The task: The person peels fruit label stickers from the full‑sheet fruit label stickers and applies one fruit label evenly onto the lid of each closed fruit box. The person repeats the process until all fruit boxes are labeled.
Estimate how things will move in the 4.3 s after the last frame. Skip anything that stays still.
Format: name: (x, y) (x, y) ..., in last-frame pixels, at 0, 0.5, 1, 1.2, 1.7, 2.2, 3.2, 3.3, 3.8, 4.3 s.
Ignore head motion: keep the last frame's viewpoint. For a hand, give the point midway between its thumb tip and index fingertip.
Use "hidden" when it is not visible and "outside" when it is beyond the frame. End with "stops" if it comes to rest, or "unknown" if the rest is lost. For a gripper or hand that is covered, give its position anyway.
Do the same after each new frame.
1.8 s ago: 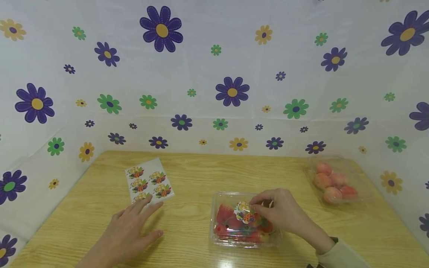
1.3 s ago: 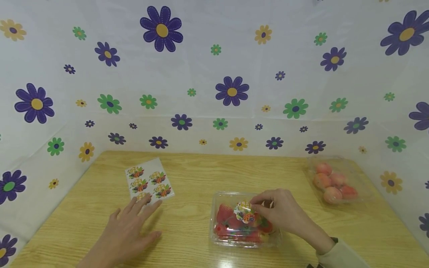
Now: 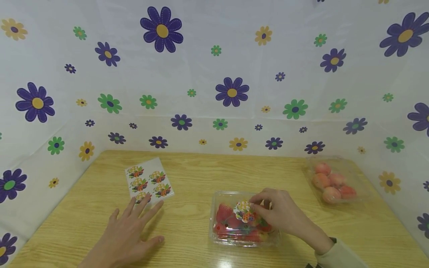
right hand: (241, 201) (241, 200) (241, 201) (241, 202) (241, 203) (240, 208) (239, 226) (237, 223) (233, 219) (237, 225)

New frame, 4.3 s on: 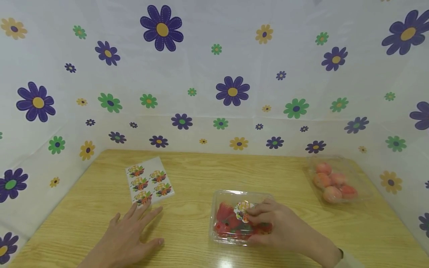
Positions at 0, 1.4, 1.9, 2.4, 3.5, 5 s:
colorful fruit label sticker: (244, 211) (244, 202) (244, 189) (244, 173) (244, 160) (243, 157)
clear plastic box of strawberries: (244, 219) (243, 209) (242, 195) (243, 179) (243, 167) (242, 166)
right hand: (238, 224) (241, 217) (240, 202) (240, 185) (240, 171) (271, 166)

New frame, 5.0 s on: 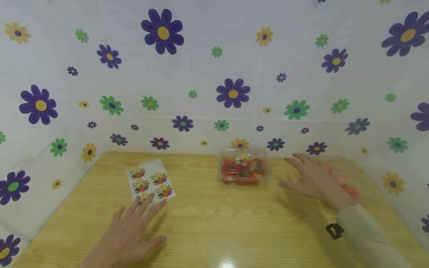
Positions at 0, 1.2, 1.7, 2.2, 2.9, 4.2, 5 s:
clear plastic box of peaches: (338, 182) (338, 182) (338, 182) (338, 183) (338, 183) (336, 182) (328, 181)

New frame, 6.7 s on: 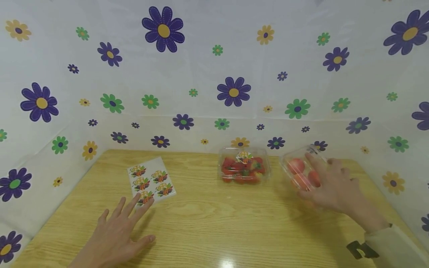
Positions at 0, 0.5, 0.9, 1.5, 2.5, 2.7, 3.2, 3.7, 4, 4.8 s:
clear plastic box of peaches: (309, 179) (302, 180) (298, 182) (289, 185) (277, 187) (273, 188) (264, 193) (256, 200) (251, 203) (246, 217)
right hand: (288, 168) (282, 171) (279, 173) (272, 177) (263, 182) (260, 183) (252, 189) (245, 197) (241, 201) (236, 217)

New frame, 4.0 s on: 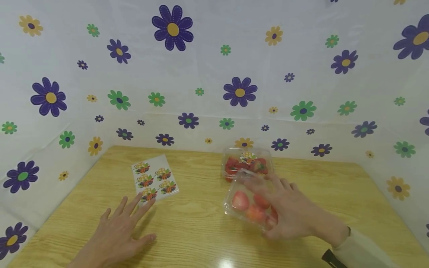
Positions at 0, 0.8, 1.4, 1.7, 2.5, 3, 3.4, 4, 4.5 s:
clear plastic box of peaches: (255, 203) (249, 217) stops
right hand: (244, 201) (238, 217) (238, 220) (237, 220) (239, 222) (239, 220) (240, 219) (240, 216) (246, 205)

